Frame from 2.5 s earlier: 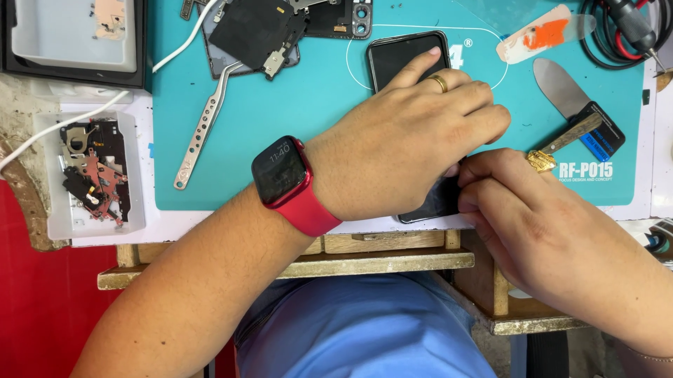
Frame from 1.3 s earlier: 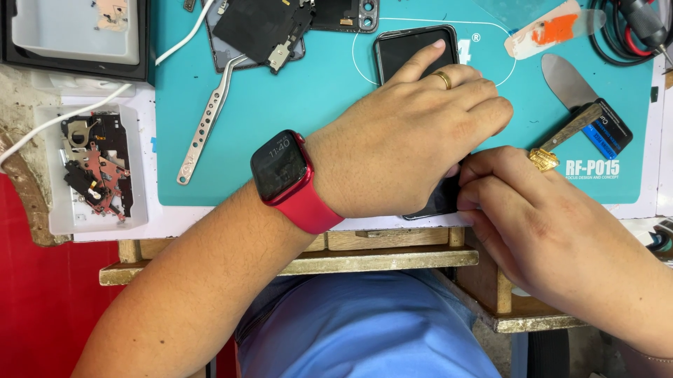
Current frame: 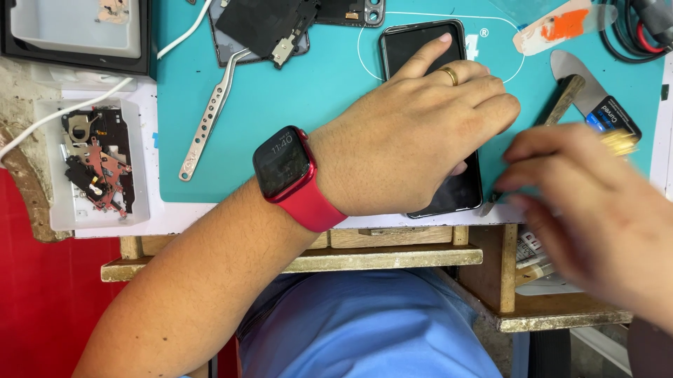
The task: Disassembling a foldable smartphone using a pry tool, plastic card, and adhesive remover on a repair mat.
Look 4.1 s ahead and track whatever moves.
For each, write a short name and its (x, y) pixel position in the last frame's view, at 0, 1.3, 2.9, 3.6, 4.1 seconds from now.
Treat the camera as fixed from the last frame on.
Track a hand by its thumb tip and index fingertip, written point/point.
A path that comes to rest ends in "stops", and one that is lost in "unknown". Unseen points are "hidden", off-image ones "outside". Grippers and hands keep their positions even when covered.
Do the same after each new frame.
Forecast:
black foldable smartphone: (431, 119) (412, 128) (394, 147) (387, 149) (388, 150)
wooden-handled metal pry knife: (537, 136) outside (580, 122) stops
left hand: (434, 137)/(480, 136) (461, 219)/(484, 117) (459, 207)/(462, 109) (440, 198)/(453, 109) (440, 198)/(450, 111)
right hand: (519, 193)/(501, 179) (667, 118)/outside unknown

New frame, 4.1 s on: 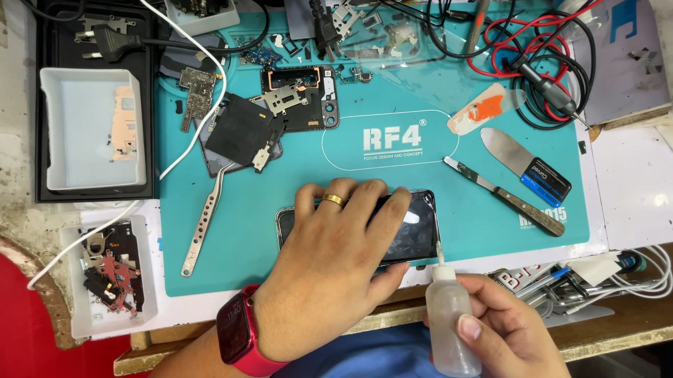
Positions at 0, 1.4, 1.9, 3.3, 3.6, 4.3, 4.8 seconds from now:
wooden-handled metal pry knife: (505, 196) (505, 196) (512, 211) (475, 263) (481, 278) (469, 262) (460, 250)
translucent plastic squeeze bottle: (453, 320) (632, 206) stops
left hand: (407, 266)/(401, 199) (409, 260)/(403, 188) (415, 268)/(406, 193) (400, 236)/(414, 207) (396, 239)/(413, 207) (389, 223)/(407, 186) (396, 227)/(407, 181)
right hand: (462, 321)/(439, 284) (566, 231)/(579, 216) (489, 204)/(485, 198) (453, 247)/(453, 252) (460, 265)/(460, 267) (451, 241)/(455, 256) (443, 229)/(447, 244)

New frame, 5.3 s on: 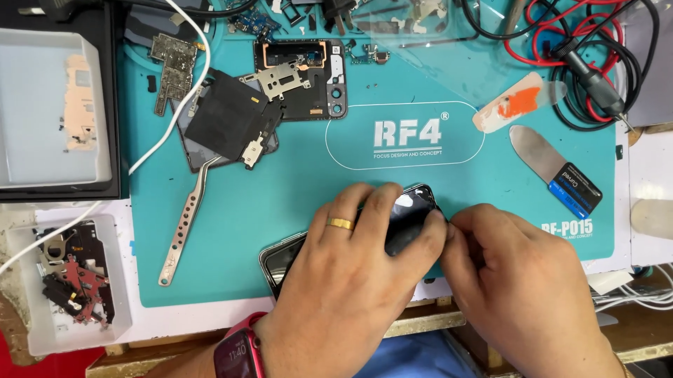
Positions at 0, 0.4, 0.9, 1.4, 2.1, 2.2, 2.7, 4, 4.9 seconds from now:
wooden-handled metal pry knife: (482, 265) (480, 262) (484, 267) (495, 294) (485, 287) (485, 284) (497, 300) (485, 283) (493, 296)
left hand: (411, 250)/(430, 212) (407, 250)/(431, 214) (400, 239)/(419, 204) (394, 242)/(418, 208) (396, 243)/(417, 209) (401, 244)/(417, 208) (395, 244)/(415, 209) (403, 246)/(416, 209) (401, 244)/(414, 214)
right hand: (455, 235)/(458, 241) (453, 228)/(457, 234) (461, 239)/(478, 263) (472, 269)/(476, 282) (464, 252)/(474, 277) (464, 251)/(477, 276) (470, 271)/(479, 287) (463, 249)/(476, 274) (468, 258)/(472, 280)

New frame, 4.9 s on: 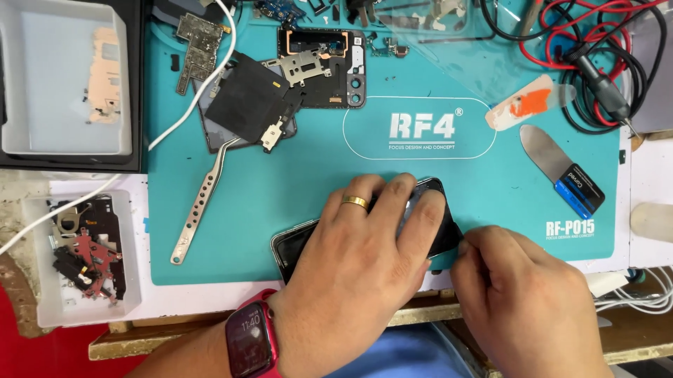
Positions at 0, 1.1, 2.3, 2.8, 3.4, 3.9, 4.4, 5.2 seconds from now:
black foldable smartphone: (365, 237) (364, 235) (365, 236) (373, 235) (370, 245) (376, 253) stops
wooden-handled metal pry knife: (498, 288) (486, 265) (494, 275) (600, 217) (590, 255) (519, 318) (514, 320) (508, 308)
left hand: (416, 228)/(432, 198) (419, 240)/(430, 195) (425, 260)/(432, 195) (427, 305)/(433, 213) (387, 299)/(374, 229) (427, 284)/(427, 281) (428, 261)/(439, 256) (432, 261)/(438, 256)
right hand: (476, 249)/(480, 270) (468, 228)/(487, 257) (472, 239)/(488, 265) (577, 202)/(582, 184) (578, 258)/(584, 235) (510, 318)/(511, 290) (496, 320)/(499, 293) (491, 306)/(495, 282)

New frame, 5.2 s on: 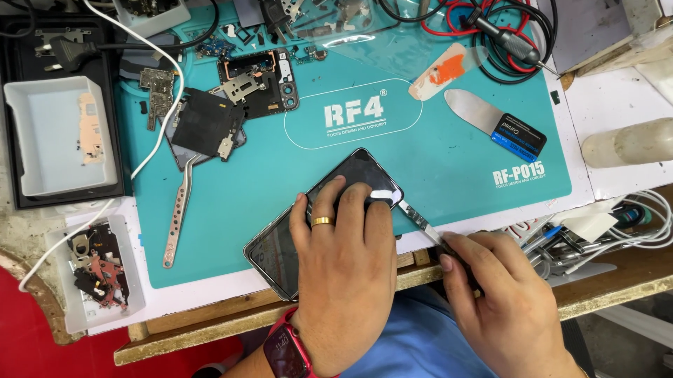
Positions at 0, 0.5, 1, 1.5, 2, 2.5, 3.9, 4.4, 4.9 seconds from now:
black foldable smartphone: (324, 225) (324, 224) (330, 221) (334, 225) (334, 226) (334, 226) (329, 230) (350, 202) (373, 168)
wooden-handled metal pry knife: (450, 252) (447, 248) (439, 248) (429, 234) (429, 229) (431, 229) (533, 147) stops
left hand: (373, 224)/(378, 218) (378, 223)/(377, 219) (364, 242)/(344, 180) (374, 239)/(339, 186) (374, 241)/(337, 187) (375, 239)/(336, 184) (257, 322)/(217, 261) (268, 246)/(253, 189) (324, 91)/(335, 105)
right hand: (449, 259)/(449, 237) (446, 254)/(447, 234) (435, 256)/(441, 237) (421, 238)/(426, 223) (426, 235)/(428, 217) (427, 232)/(433, 217) (451, 215)/(435, 166) (512, 248)/(462, 201) (508, 287)/(453, 233)

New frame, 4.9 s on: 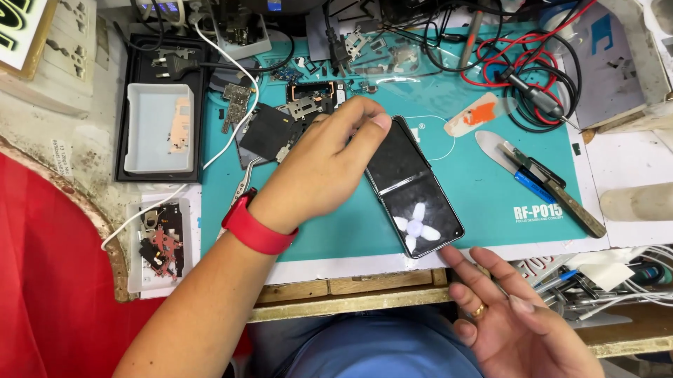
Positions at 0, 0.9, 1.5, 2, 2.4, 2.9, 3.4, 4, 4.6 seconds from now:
left hand: (382, 119)/(385, 132) (344, 181)/(367, 190) (340, 169)/(364, 176) (357, 230)/(382, 236) (370, 221)/(381, 234) (366, 220)/(378, 234) (366, 220)/(379, 232) (373, 222)/(378, 232) (372, 223)/(379, 234)
right hand: (520, 302)/(474, 252) (396, 262)/(465, 188) (403, 255)/(461, 185) (416, 259)/(431, 213) (415, 260)/(415, 243) (393, 257)/(393, 254) (393, 256)/(391, 253) (406, 256)/(398, 257) (408, 256)/(401, 255)

